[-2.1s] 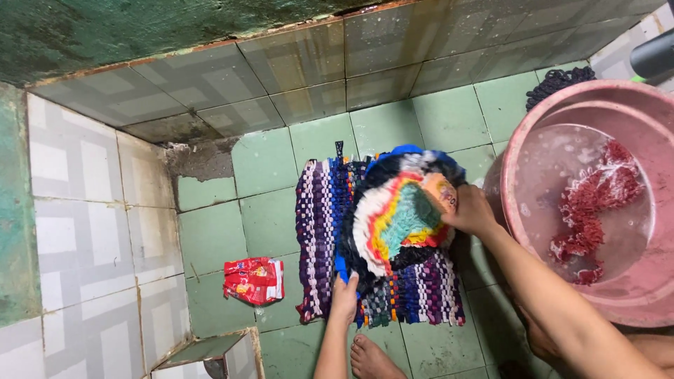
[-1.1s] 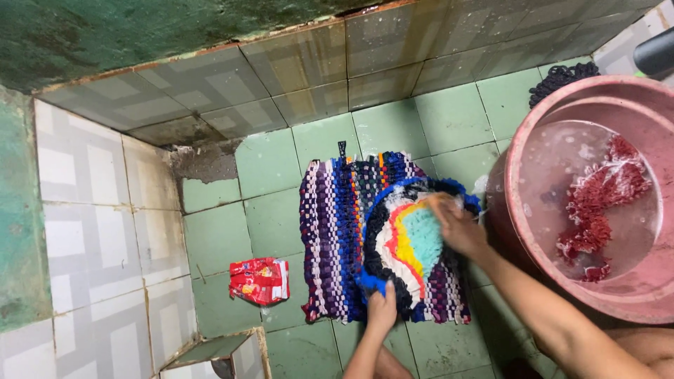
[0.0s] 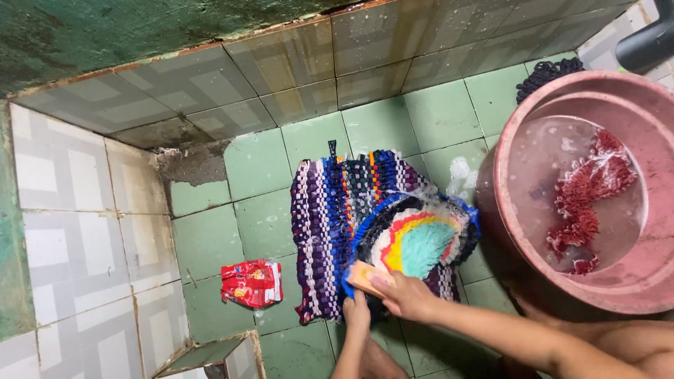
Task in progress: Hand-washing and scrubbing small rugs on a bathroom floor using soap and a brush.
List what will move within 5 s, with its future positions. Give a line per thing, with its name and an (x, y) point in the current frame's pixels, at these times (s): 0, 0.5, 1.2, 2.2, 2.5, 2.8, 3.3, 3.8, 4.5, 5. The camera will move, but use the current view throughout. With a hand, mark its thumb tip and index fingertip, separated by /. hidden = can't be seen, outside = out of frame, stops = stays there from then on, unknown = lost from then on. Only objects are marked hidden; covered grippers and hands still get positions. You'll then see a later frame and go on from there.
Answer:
half-round multicolored rug with blue trim: (417, 243) (412, 246) (405, 251) (401, 239) (388, 246) (392, 254) (405, 255) (404, 306) (385, 270) (393, 263)
orange scrub brush: (369, 279) (375, 281) (442, 231) (368, 270) (411, 210) (430, 239) (399, 243) (430, 301) (431, 238) (438, 225)
striped woven rectangular rug: (358, 226) (358, 226) (358, 226) (358, 226) (358, 226) (358, 226) (358, 226) (358, 226) (358, 226) (376, 212)
left hand: (361, 287)/(368, 298) (348, 272)/(363, 279) (365, 297)/(359, 301) (334, 286)/(355, 279) (330, 289)/(347, 277) (328, 300)/(346, 288) (418, 335)/(415, 337) (319, 271)/(316, 259) (346, 284)/(322, 276) (347, 276)/(331, 275)
right hand: (388, 303)/(369, 281) (408, 273)/(382, 257) (445, 244)/(448, 236) (389, 283)/(375, 271) (408, 227)/(409, 218) (432, 248)/(424, 234) (401, 262)/(401, 247) (461, 316)/(422, 289) (433, 249)/(432, 237) (438, 241)/(446, 220)

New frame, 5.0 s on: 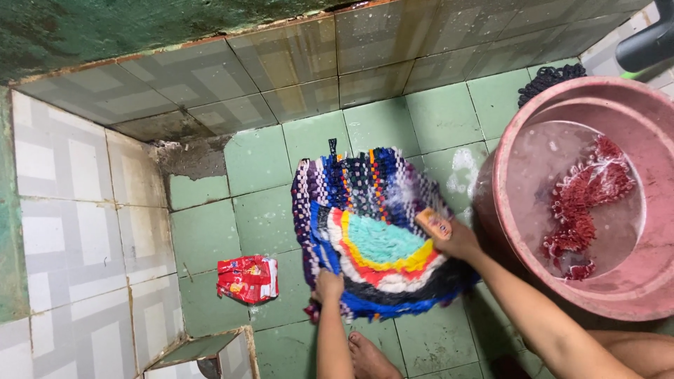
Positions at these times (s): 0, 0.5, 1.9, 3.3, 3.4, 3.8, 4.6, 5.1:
half-round multicolored rug with blue trim: (388, 261) (405, 253) (408, 255) (400, 263) (411, 248) (395, 262) stops
orange scrub brush: (434, 224) (429, 231) (432, 248) (431, 194) (366, 229) (401, 205) (428, 230) (433, 225)
striped woven rectangular rug: (369, 205) (382, 200) (378, 207) stops
left hand: (342, 273)/(326, 272) (344, 237)/(336, 241) (373, 230)/(370, 234) (340, 283)/(348, 285) (342, 273)/(350, 273) (340, 276)/(347, 278) (330, 289)/(342, 284) (330, 290)/(343, 285)
right hand: (433, 241)/(441, 220) (427, 250)/(429, 238) (434, 265)/(442, 237) (431, 207)/(424, 192) (387, 247)/(371, 228) (400, 217)/(390, 195) (418, 248)/(401, 234) (422, 244)/(409, 226)

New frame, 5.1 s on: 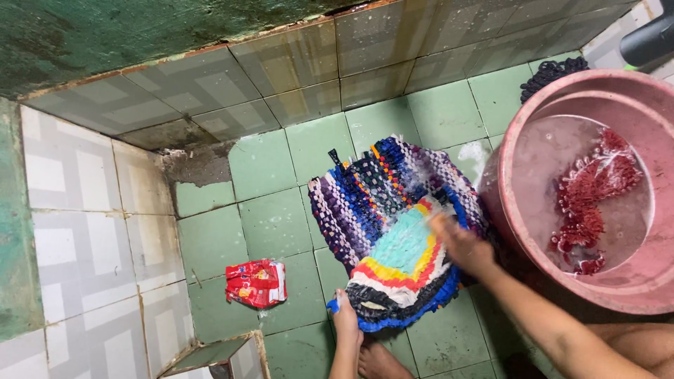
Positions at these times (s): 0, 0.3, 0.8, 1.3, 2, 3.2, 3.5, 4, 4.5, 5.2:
half-round multicolored rug with blue trim: (403, 261) (409, 249) (412, 246) (412, 245) (405, 263) (407, 260) (418, 247) (399, 241) (434, 252) (443, 237)
orange scrub brush: (439, 222) (361, 267) (359, 264) (355, 258) (421, 217) (426, 237) (402, 323) (404, 309) (480, 232) (495, 257)
left hand: (338, 290)/(351, 284) (337, 273)/(352, 270) (345, 272)/(357, 275) (344, 268)/(358, 268) (342, 285)/(356, 286) (346, 274)/(358, 276) (390, 264)/(397, 265) (407, 255)/(412, 254) (468, 327)/(414, 269) (443, 280)/(446, 278)
right hand: (429, 241)/(415, 224) (376, 271)/(356, 256) (373, 281)/(359, 256) (368, 276)/(352, 253) (427, 227)/(416, 214) (429, 257)/(433, 232) (428, 341)/(400, 306) (419, 318)/(410, 286) (481, 270)/(467, 226) (499, 294)/(485, 229)

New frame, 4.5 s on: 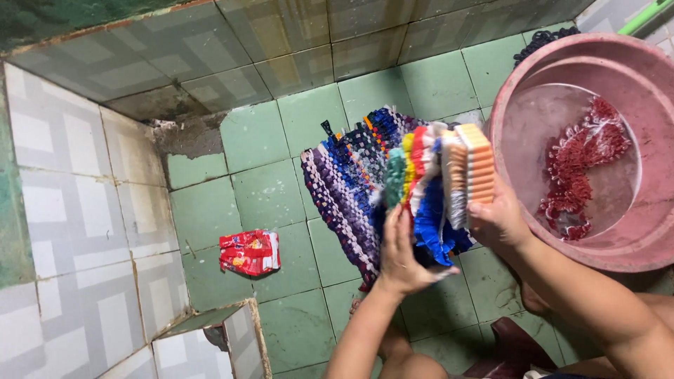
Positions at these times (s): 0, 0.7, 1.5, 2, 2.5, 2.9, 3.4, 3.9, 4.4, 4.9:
half-round multicolored rug with blue trim: (423, 195) (433, 186) (426, 189) (413, 269) (394, 246) (423, 176) (436, 187) (398, 192) (394, 196) (398, 204)
orange scrub brush: (469, 172) (483, 198) (523, 164) (478, 289) (423, 272) (487, 203) (547, 140) (451, 179) (414, 160) (397, 166)
left hand: (456, 266)/(404, 212) (433, 230)/(436, 229) (337, 217)/(331, 210) (376, 208)/(393, 198) (417, 214)/(424, 195) (370, 253)/(362, 235) (346, 230)/(346, 224) (346, 221)/(337, 219) (353, 221)/(364, 221) (349, 241)/(362, 238)
right hand: (468, 207)/(456, 169) (486, 231)/(474, 174) (522, 199)/(526, 158) (498, 299)/(464, 250) (447, 287)/(426, 243) (478, 250)/(473, 192) (538, 161)/(521, 157) (452, 194)/(452, 179) (415, 181)/(420, 155) (392, 173)/(382, 165)

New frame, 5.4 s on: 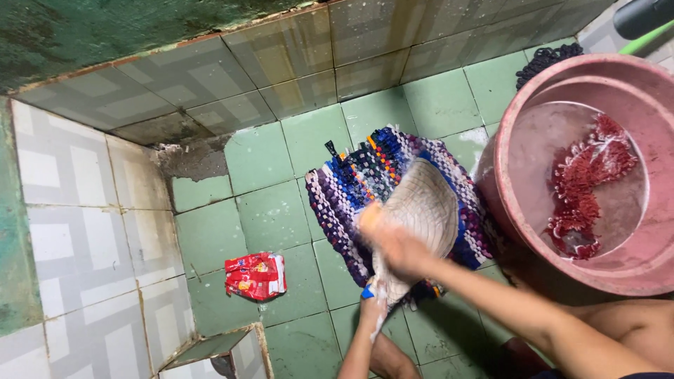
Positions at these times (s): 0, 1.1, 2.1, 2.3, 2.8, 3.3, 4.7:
half-round multicolored rug with blue trim: (416, 221) (405, 239) (404, 243) (400, 249) (402, 250) (406, 252) (416, 263)
orange scrub brush: (373, 221) (361, 264) (377, 272) (437, 218) (443, 214) (444, 203) (426, 204)
left hand: (383, 279)/(388, 281) (345, 288)/(352, 286) (339, 286)/(350, 285) (337, 288)/(348, 283) (345, 286)/(353, 287) (360, 293)/(360, 295) (345, 278)/(355, 271)
right hand: (381, 244)/(374, 227) (361, 273)/(353, 266) (390, 278)/(379, 264) (439, 232)/(420, 221) (437, 227)/(429, 206) (444, 216)/(454, 196) (447, 226)/(433, 205)

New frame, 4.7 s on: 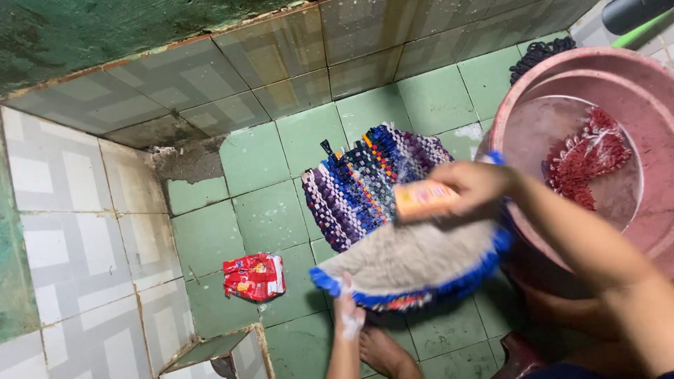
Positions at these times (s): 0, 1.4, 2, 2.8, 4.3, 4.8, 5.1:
half-round multicolored rug with blue trim: (416, 258) (410, 215) (401, 235) (408, 239) (398, 229) stops
orange scrub brush: (425, 199) (370, 238) (423, 201) (469, 208) (442, 228) (457, 205) (442, 207)
left hand: (346, 274)/(356, 268) (357, 250)/(363, 255) (362, 274)/(356, 265) (378, 277)/(356, 290) (443, 222)/(426, 214) (453, 203)/(436, 198) (436, 200)/(424, 187)
right hand: (447, 220)/(433, 199) (384, 247)/(369, 226) (434, 219)/(430, 188) (487, 232)/(482, 197) (540, 179)/(530, 191) (522, 188)/(509, 197) (519, 153)/(509, 162)

